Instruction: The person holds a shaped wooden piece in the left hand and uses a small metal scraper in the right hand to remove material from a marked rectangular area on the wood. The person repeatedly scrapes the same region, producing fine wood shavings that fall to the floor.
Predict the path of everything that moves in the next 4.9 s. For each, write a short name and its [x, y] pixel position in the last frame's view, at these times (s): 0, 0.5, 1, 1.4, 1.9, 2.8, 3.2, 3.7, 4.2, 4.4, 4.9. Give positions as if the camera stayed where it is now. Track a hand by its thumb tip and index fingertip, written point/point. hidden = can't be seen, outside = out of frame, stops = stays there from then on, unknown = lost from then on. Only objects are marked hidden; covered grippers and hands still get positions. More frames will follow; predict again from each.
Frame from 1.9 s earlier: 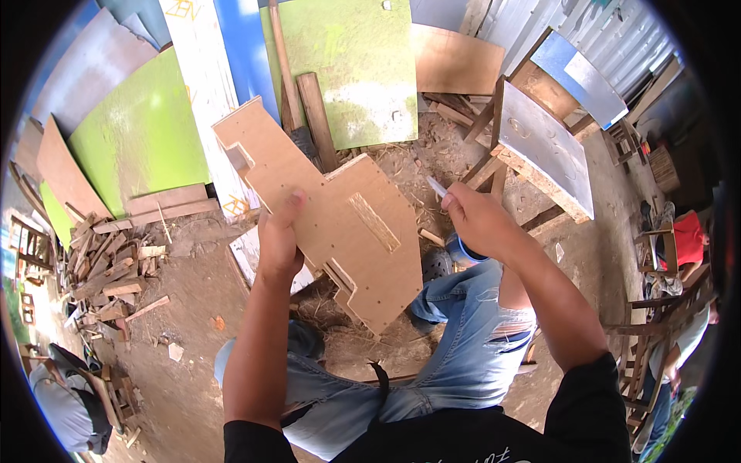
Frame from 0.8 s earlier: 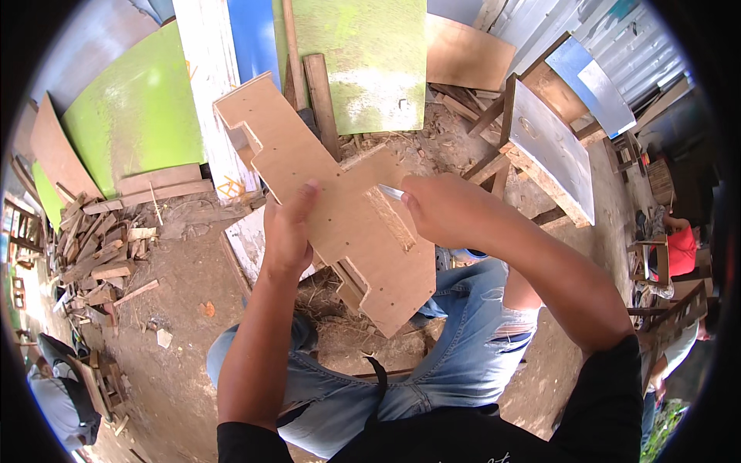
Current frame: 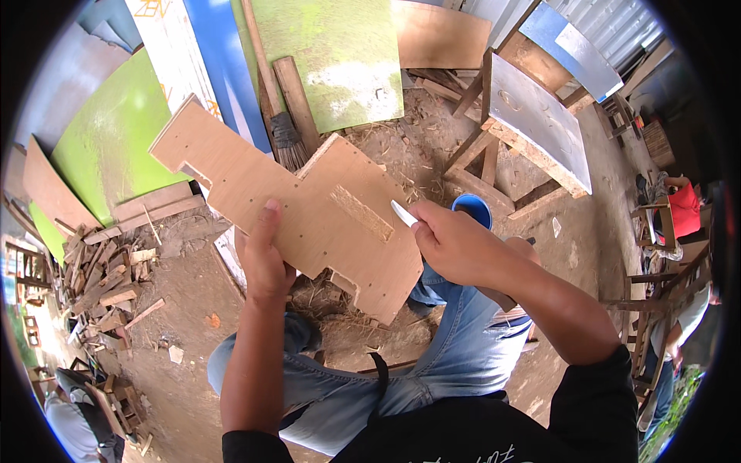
shaped plywood piece with rectangular groove: [303, 215] [303, 213] [303, 213] [304, 214] [303, 213] [306, 207] [309, 206] [304, 204] [308, 206] [314, 212] [325, 217]
metal scraper knife: [408, 216] [407, 205] [405, 204] [407, 198] [405, 200] [412, 219] [414, 224] [418, 216] [402, 200] [399, 192] [389, 195]
left hand: [272, 202]/[272, 187] [272, 201]/[269, 186] [275, 200]/[269, 184] [275, 201]/[275, 185] [271, 195]/[271, 180] [275, 188]/[278, 178] [278, 187]/[279, 176] [268, 186]/[272, 174] [273, 183]/[286, 171] [280, 186]/[293, 176] [299, 191]/[303, 179]
right hand: [418, 224]/[413, 219] [414, 217]/[402, 190] [414, 217]/[401, 195] [421, 210]/[426, 212] [414, 212]/[421, 213] [431, 234]/[437, 246] [428, 236]/[433, 246] [436, 219]/[437, 231] [421, 215]/[401, 183] [418, 207]/[399, 180] [407, 201]/[413, 198]

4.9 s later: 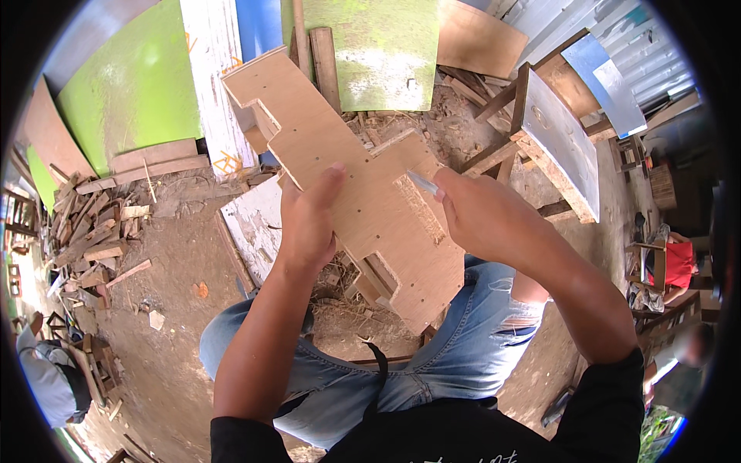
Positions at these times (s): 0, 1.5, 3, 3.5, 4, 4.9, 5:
right hand: [446, 196]/[450, 194] [450, 185]/[445, 196] [453, 205]/[455, 206] [451, 196]/[449, 207] [450, 204]/[449, 204] [443, 207]/[439, 207] [444, 205]/[439, 207]

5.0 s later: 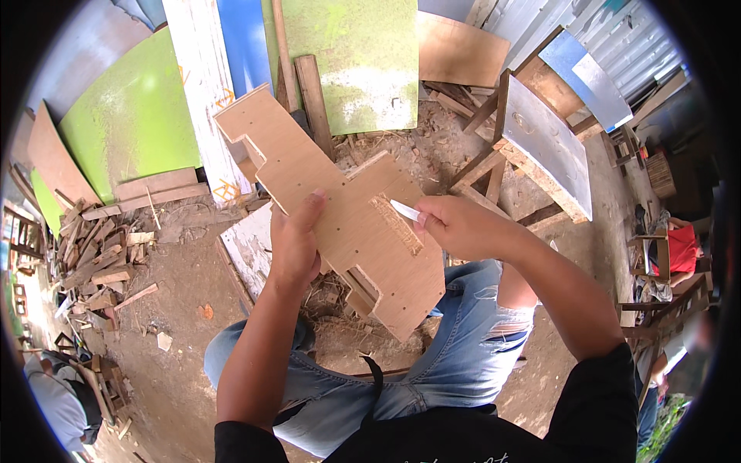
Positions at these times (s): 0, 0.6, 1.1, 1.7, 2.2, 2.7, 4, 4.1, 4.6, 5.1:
metal scraper knife: [410, 213] [413, 221] [415, 222] [412, 216] [423, 226] [421, 225] [406, 198] [405, 199] [407, 202] [409, 204]
right hand: [422, 220]/[419, 223] [430, 239]/[438, 237] [434, 228]/[432, 236] [425, 225]/[426, 228] [436, 236]/[437, 234] [434, 237]/[437, 235] [424, 207]/[429, 208] [425, 208]/[430, 208] [422, 206]/[422, 208] [426, 212]/[423, 210]

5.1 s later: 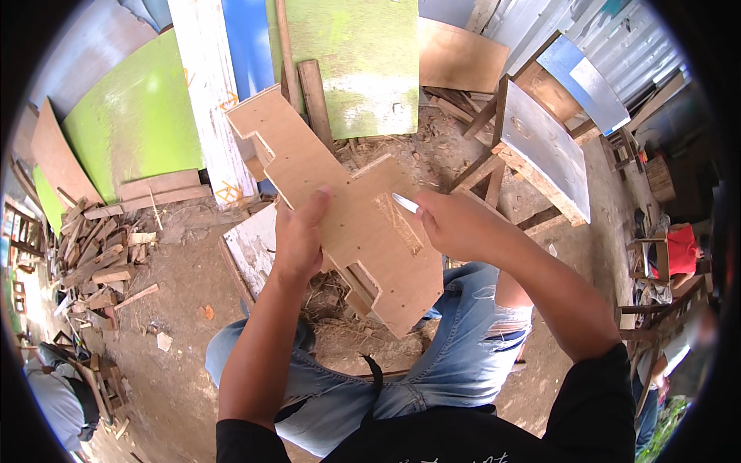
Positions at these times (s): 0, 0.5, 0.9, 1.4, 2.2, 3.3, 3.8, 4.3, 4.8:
metal scraper knife: [409, 205] [407, 206] [407, 207] [409, 208] [408, 213] [417, 222] stops
right hand: [426, 212]/[422, 211] [424, 219]/[427, 218] [419, 220]/[425, 218] [421, 214]/[419, 216] [424, 228]/[427, 226] [430, 231]/[435, 230] [429, 231]/[435, 229] [431, 236]/[437, 233] [425, 228]/[428, 231]

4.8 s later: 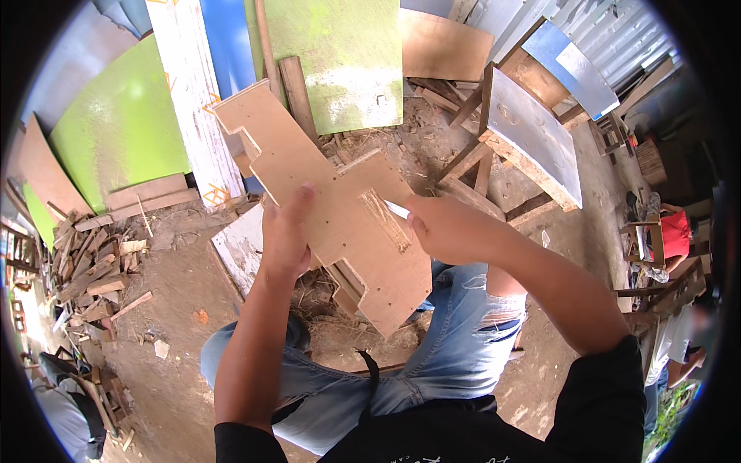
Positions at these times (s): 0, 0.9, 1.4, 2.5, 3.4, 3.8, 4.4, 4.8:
metal scraper knife: [401, 212] [404, 224] [403, 217] [409, 226] stops
right hand: [412, 220]/[415, 223] [427, 245]/[426, 236] [407, 223]/[409, 224] [435, 250]/[432, 239] [427, 240]/[429, 240] [432, 251]/[433, 245] [426, 235]/[424, 239] [434, 250]/[433, 241]

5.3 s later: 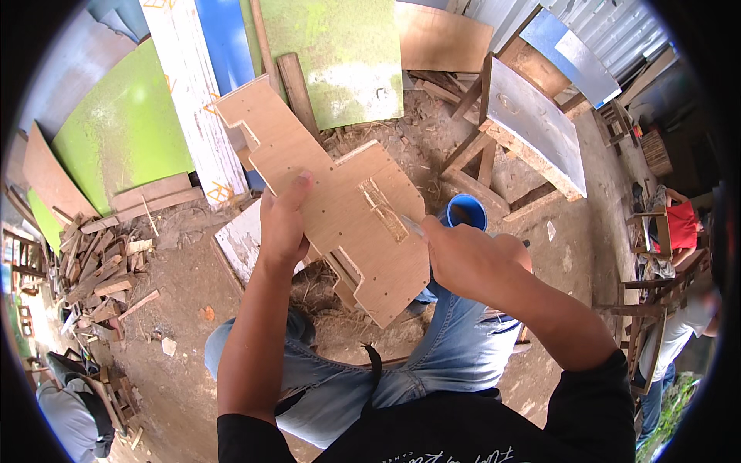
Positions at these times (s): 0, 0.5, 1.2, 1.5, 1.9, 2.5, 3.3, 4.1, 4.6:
metal scraper knife: [416, 228] [414, 225] [412, 225] [411, 227] [414, 222] [426, 210] [450, 159] [429, 167] [428, 193]
right hand: [432, 244]/[435, 238] [426, 234]/[425, 235] [433, 244]/[412, 212] [431, 241]/[404, 213] [430, 232]/[404, 209] [415, 226]/[409, 197] [432, 173]/[433, 159] [423, 187]/[417, 177] [419, 198]/[421, 187]

